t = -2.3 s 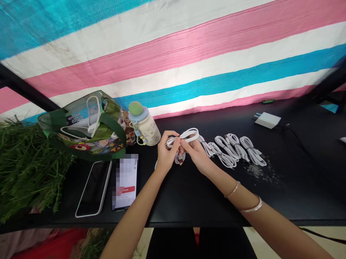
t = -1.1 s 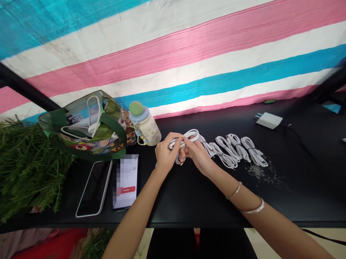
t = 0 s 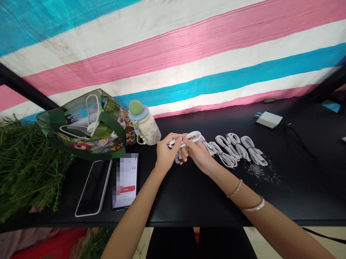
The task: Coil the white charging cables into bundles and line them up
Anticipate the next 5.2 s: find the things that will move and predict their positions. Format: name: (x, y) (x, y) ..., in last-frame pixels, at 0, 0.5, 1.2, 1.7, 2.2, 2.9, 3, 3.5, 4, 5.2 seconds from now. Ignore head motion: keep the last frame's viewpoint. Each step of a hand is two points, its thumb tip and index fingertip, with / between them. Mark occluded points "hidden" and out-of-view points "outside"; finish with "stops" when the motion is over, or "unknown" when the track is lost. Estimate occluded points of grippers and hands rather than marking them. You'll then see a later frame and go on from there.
white charging cable: (185, 140) (182, 140) (187, 136) (181, 143) (159, 158) (159, 160) (159, 160) (152, 156) (189, 132) (182, 139)
left hand: (181, 138)/(185, 138) (177, 136)/(182, 135) (180, 138)/(182, 140) (171, 138)/(180, 140) (160, 160)/(170, 163) (157, 175)/(164, 172) (158, 174)/(164, 172) (150, 171)/(158, 177) (177, 139)/(182, 140) (174, 137)/(174, 139)
right hand: (180, 138)/(183, 147) (195, 126)/(185, 135) (194, 126)/(196, 129) (188, 129)/(192, 133) (162, 142)/(165, 144) (174, 141)/(172, 145) (176, 141)/(174, 146) (175, 143)/(173, 144) (190, 126)/(189, 136) (180, 133)/(183, 140)

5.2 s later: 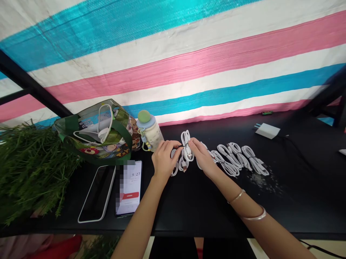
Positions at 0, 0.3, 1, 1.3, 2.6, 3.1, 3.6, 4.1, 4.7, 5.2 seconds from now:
white charging cable: (187, 146) (186, 146) (182, 148) (185, 144) (179, 152) (178, 153) (182, 153) (177, 152) stops
left hand: (179, 144)/(179, 147) (178, 147)/(179, 151) (176, 148)/(177, 151) (177, 147)/(179, 149) (176, 144)/(176, 142) (175, 142)/(170, 145) (175, 138)/(172, 143) (167, 135)/(166, 141) (165, 137)/(164, 141) (169, 135)/(166, 143)
right hand: (185, 140)/(188, 148) (186, 140)/(187, 148) (183, 148)/(182, 148) (185, 145)/(185, 145) (180, 150)/(180, 153) (179, 152)/(181, 151) (182, 144)/(186, 150) (190, 137)/(192, 143) (183, 151)/(183, 153) (177, 155)/(177, 151)

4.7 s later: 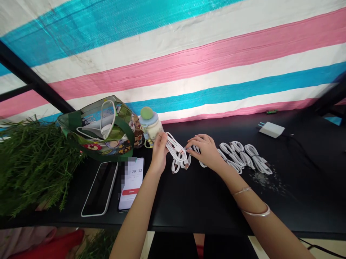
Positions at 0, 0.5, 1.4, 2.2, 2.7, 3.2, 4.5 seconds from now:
white charging cable: (176, 147) (178, 148) (182, 151) (181, 152) (182, 153) (184, 153) (185, 150)
left hand: (168, 134)/(166, 138) (172, 132)/(168, 140) (180, 137)/(172, 143) (177, 137)/(176, 138) (180, 139)/(178, 139) (182, 140)/(183, 138) (181, 142)/(185, 139)
right hand: (185, 148)/(185, 151) (179, 152)/(179, 148) (182, 145)/(182, 153) (182, 148)/(180, 148) (181, 146)/(177, 151) (184, 146)/(181, 150) (181, 150)/(182, 145)

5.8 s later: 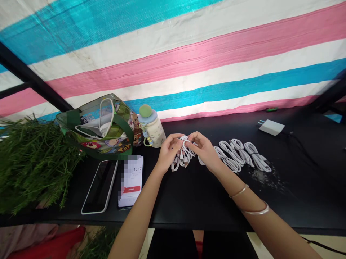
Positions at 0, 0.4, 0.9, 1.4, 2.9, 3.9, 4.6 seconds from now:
white charging cable: (185, 147) (185, 147) (186, 148) (187, 149) (196, 143) (195, 154) (193, 153)
left hand: (185, 139)/(184, 137) (185, 139)/(183, 137) (186, 140)/(183, 137) (181, 138)/(179, 136) (178, 136)/(176, 133) (188, 150)/(186, 142) (183, 144)/(183, 141)
right hand: (182, 142)/(189, 142) (184, 139)/(189, 141) (183, 142)/(190, 140) (192, 134)/(195, 137) (209, 123)/(210, 122) (205, 130)/(207, 127) (202, 132)/(204, 130)

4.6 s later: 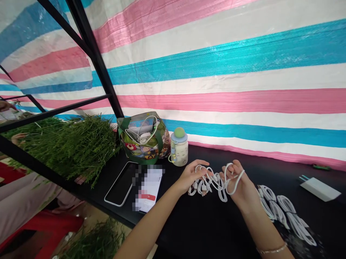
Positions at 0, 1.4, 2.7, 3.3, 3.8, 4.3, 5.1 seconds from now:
white charging cable: (217, 181) (217, 187) (264, 214) (217, 184) (206, 176) (241, 189) (262, 179)
left hand: (211, 169)/(209, 166) (204, 163)/(202, 167) (209, 169)/(211, 174) (216, 173)/(213, 185) (197, 156)/(199, 164) (207, 161)/(206, 171) (205, 186)/(207, 197)
right hand: (231, 164)/(233, 163) (224, 197)/(229, 199) (291, 205)/(292, 205) (215, 175)/(213, 178) (216, 182)/(215, 183) (276, 177)/(260, 180) (300, 181)/(278, 181)

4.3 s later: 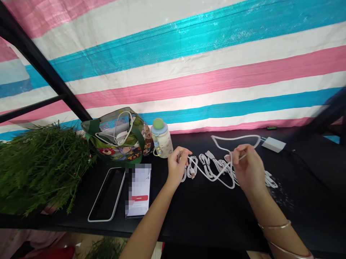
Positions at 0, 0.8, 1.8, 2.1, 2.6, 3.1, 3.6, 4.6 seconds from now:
white charging cable: (223, 164) (238, 149) (233, 175) (225, 172) (208, 156) (200, 172) (199, 174) (208, 176)
left hand: (189, 147)/(191, 157) (192, 172)/(196, 181) (215, 161)/(217, 167) (218, 154)/(215, 165) (189, 137)/(183, 148) (199, 141)/(196, 147) (197, 144)/(195, 148) (195, 150)/(201, 152)
right hand: (247, 145)/(236, 151) (264, 143)/(249, 148) (238, 147)/(224, 154) (235, 148)/(222, 156) (236, 145)/(224, 152) (204, 161)/(204, 160) (220, 171)/(197, 169) (223, 151)/(216, 155)

